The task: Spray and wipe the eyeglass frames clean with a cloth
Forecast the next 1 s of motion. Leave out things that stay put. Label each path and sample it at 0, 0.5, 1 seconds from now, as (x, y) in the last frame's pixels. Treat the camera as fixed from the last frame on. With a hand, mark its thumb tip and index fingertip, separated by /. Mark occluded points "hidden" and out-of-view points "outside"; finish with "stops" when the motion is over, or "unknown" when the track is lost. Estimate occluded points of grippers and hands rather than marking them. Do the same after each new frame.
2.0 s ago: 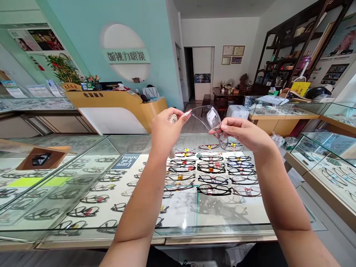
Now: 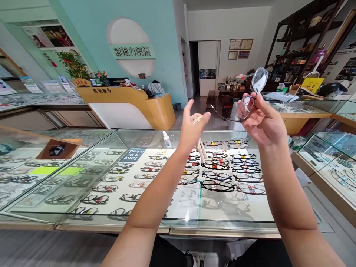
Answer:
beige cleaning cloth: (199, 139) (179, 145) (179, 147)
left hand: (208, 113)/(195, 103) (171, 125)/(168, 127) (168, 127)/(170, 128)

